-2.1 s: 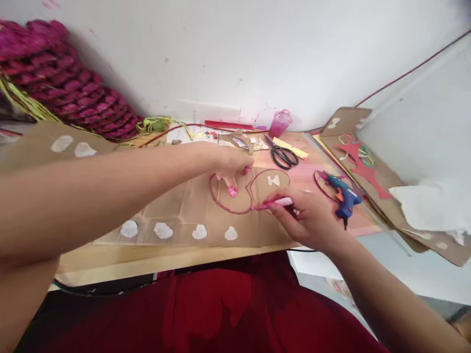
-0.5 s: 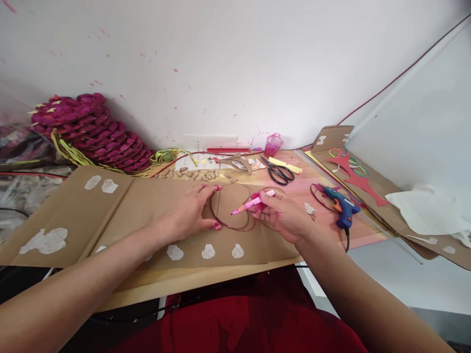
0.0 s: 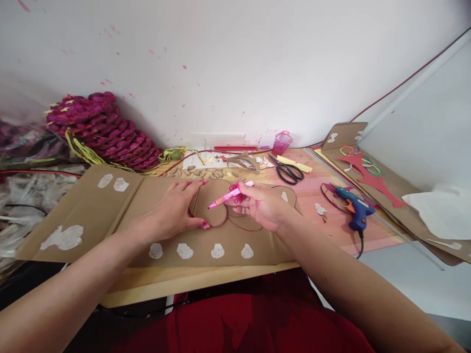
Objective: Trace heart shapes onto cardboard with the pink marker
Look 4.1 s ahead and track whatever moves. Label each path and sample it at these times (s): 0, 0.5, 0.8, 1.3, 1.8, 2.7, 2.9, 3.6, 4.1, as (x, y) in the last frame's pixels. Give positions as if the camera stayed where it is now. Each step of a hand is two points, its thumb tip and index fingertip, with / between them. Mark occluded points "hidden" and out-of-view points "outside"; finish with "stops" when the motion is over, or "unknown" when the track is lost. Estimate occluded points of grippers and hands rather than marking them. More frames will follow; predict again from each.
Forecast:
pink marker: (230, 195) (240, 190) (244, 195) (246, 199) (243, 201) (243, 200) (243, 200) (243, 200) (258, 183)
left hand: (210, 222)/(206, 181) (207, 224)/(204, 191) (208, 224)/(207, 192) (207, 224)/(208, 192) (204, 227)/(207, 194) (202, 226)/(207, 197) (202, 225)/(208, 197) (202, 225)/(207, 197) (203, 225)/(208, 201)
right hand: (234, 182)/(234, 189) (247, 179)/(244, 184) (249, 184)/(250, 190) (251, 188)/(251, 194) (250, 187)/(247, 196) (250, 187)/(248, 197) (249, 187)/(248, 196) (248, 187)/(248, 195) (264, 174)/(262, 179)

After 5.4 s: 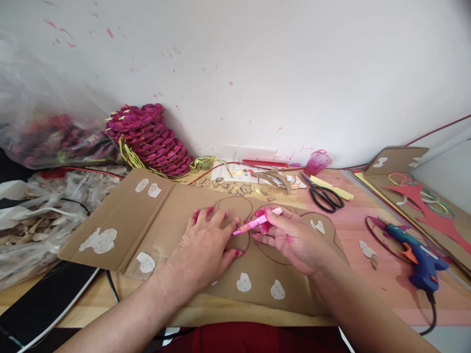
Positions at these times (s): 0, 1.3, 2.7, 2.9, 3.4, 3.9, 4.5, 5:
pink marker: (258, 222) (259, 216) (248, 182) (224, 186) (205, 195) (205, 195) (213, 186) (209, 191)
right hand: (266, 208)/(263, 215) (265, 205)/(265, 210) (244, 175)/(246, 178) (218, 181)/(220, 186) (197, 193)/(202, 198) (197, 192)/(204, 198) (206, 184)/(210, 189) (202, 186)/(206, 191)

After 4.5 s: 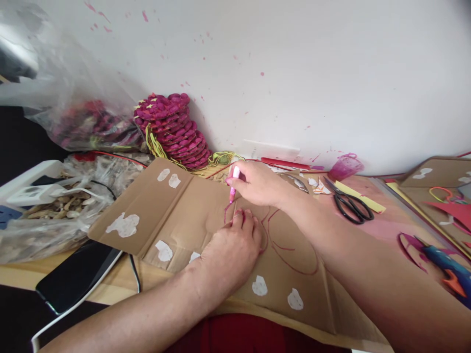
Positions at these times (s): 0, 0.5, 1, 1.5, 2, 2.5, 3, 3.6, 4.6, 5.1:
pink marker: (234, 183) (229, 188) (243, 179) (260, 177) (268, 179) (247, 179) (231, 188) (251, 177) (285, 193) (286, 208)
right hand: (227, 180)/(231, 186) (223, 182)/(226, 188) (237, 172)/(243, 179) (256, 171)/(259, 176) (265, 173)/(268, 177) (243, 173)/(244, 179) (224, 183)/(228, 187) (246, 171)/(248, 175) (283, 187)/(283, 192) (284, 206)/(282, 211)

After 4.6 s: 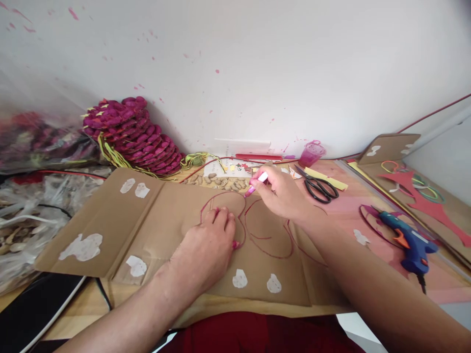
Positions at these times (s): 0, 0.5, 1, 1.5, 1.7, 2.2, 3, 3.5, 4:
pink marker: (255, 185) (256, 199) (251, 218) (258, 221) (263, 234) (264, 238) (269, 234) (267, 246) (265, 255)
right hand: (253, 180)/(254, 185) (253, 198)/(253, 203) (248, 218)/(246, 224) (255, 219)/(254, 224) (261, 234)/(258, 237) (261, 238)/(258, 240) (267, 230)/(265, 235) (264, 244)/(261, 248) (261, 255)/(258, 257)

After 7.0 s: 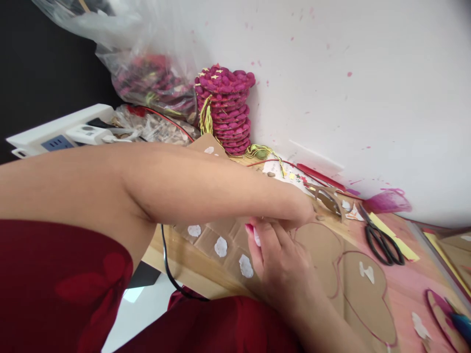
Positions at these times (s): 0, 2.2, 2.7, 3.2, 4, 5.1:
pink marker: (254, 233) (277, 264) (317, 295) (304, 288) (332, 277) (334, 280)
left hand: (273, 229)/(296, 231) (278, 240)/(282, 228) (276, 246)/(279, 223) (276, 246)/(277, 226) (279, 247)/(277, 226) (275, 241)/(282, 226)
right hand: (254, 230)/(253, 221) (276, 275)/(269, 261) (317, 302)/(307, 292) (302, 298)/(293, 283) (335, 281)/(322, 273) (332, 283)/(323, 276)

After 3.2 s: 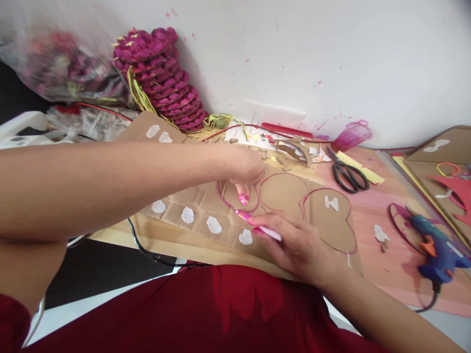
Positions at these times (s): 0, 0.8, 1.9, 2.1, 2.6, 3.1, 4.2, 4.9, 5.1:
pink marker: (258, 226) (287, 211) (287, 212) (318, 214) (301, 233) (329, 234) (303, 217) stops
heart-shaped cardboard template: (238, 189) (239, 189) (238, 187) (240, 185) (242, 185) (253, 189) (207, 173) stops
left hand: (243, 202)/(246, 186) (245, 202)/(245, 186) (243, 199)/(246, 183) (244, 191)/(242, 179) (232, 207)/(235, 160) (247, 213)/(248, 163) (205, 162)/(204, 151) (201, 179)/(215, 171) (206, 191)/(219, 181)
right hand: (259, 233)/(247, 223) (289, 213)/(280, 211) (285, 215)/(278, 212) (326, 215)/(312, 210) (306, 239)/(293, 229) (340, 239)/(322, 229) (304, 228)/(292, 216) stops

